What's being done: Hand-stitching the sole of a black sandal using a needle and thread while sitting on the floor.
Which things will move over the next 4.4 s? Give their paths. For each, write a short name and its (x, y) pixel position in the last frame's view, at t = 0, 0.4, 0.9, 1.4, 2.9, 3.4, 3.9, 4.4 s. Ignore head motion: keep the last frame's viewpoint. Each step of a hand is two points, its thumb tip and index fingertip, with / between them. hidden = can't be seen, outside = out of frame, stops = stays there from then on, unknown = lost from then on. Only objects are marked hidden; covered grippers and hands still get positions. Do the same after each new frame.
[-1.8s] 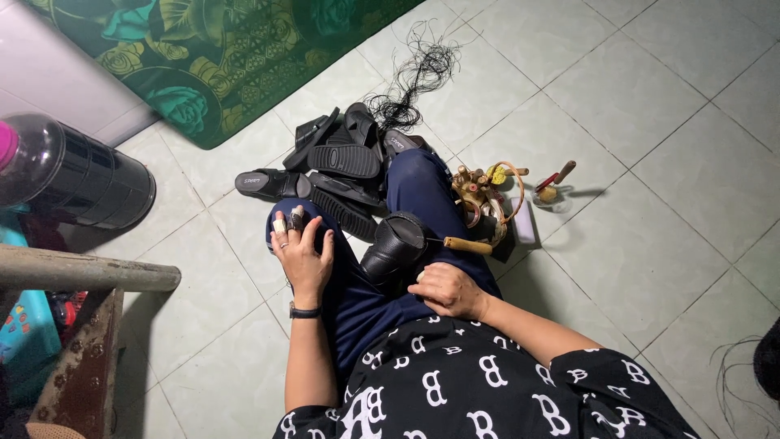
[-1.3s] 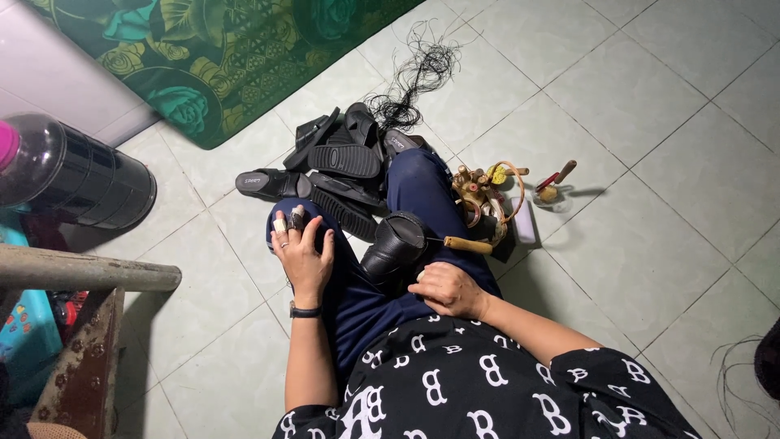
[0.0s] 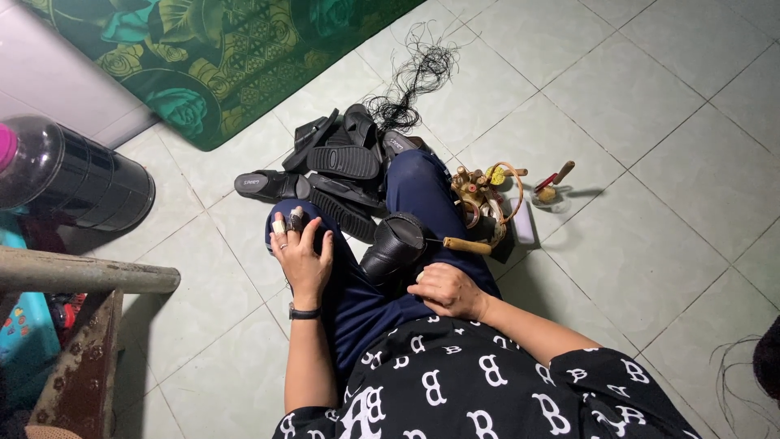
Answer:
black sandal: (394, 249) (394, 249) (394, 249) (390, 266) (375, 272) (380, 276) (371, 277) (379, 280)
wooden-handled stitching awl: (464, 245) (464, 245) (464, 245) (468, 270) (433, 276) (433, 279) (448, 279) (459, 282)
left hand: (334, 233)/(321, 220) (336, 233)/(324, 219) (313, 262)/(312, 250) (347, 294)/(345, 286) (391, 286)/(391, 290) (392, 291)/(392, 281) (390, 293)/(377, 266) (402, 296)/(374, 262)
right hand: (419, 295)/(409, 288) (420, 298)/(411, 289) (413, 312)/(399, 299) (412, 273)/(403, 253) (415, 275)/(398, 259) (416, 280)/(400, 267) (447, 282)/(409, 269) (431, 290)/(429, 289)

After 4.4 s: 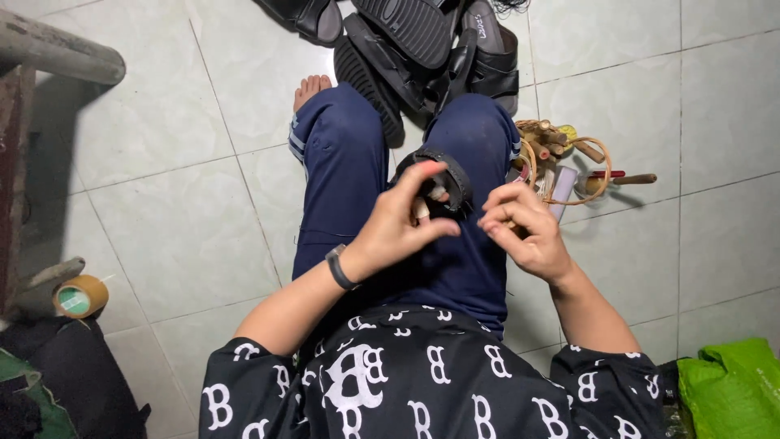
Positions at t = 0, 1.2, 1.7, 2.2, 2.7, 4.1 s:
wooden-handled stitching awl: (512, 224) (716, 218) (499, 220) (512, 208) (511, 200) (487, 203)
needle with black thread: hidden (265, 146) hidden hidden hidden (434, 188)
left hand: (456, 224)/(443, 163) (267, 133)/(270, 95) (423, 186)/(433, 195) (328, 148)/(326, 143) (457, 204)/(449, 174) (441, 199)/(443, 182)
right hand: (486, 227)/(482, 223) (716, 228)/(713, 209) (486, 198)/(457, 179) (493, 204)/(480, 189) (502, 193)/(472, 183) (474, 201)/(465, 183)

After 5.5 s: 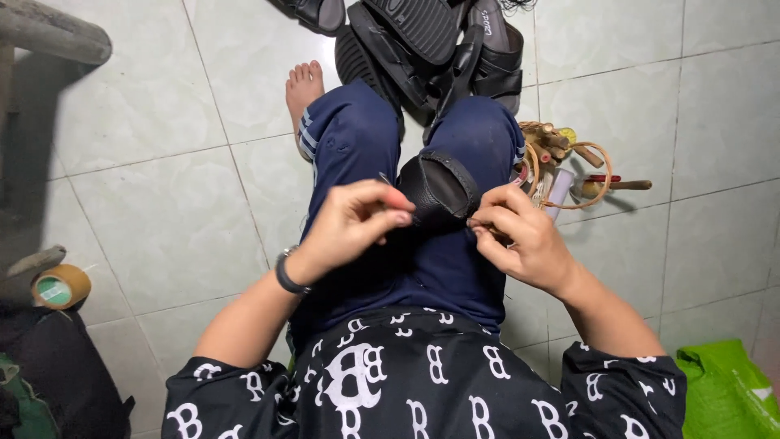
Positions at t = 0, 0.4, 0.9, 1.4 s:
wooden-handled stitching awl: (495, 226) (482, 221) (669, 255) (510, 216)
needle with black thread: (388, 182) (385, 174) (337, 171) hidden
left hand: (410, 220)/(411, 207) (404, 207)/(405, 189) (301, 179)/(322, 161) (423, 215)/(414, 212)
right hand: (476, 225)/(468, 222) (468, 217)/(463, 210) (612, 237)/(614, 242) (491, 221)/(482, 192)

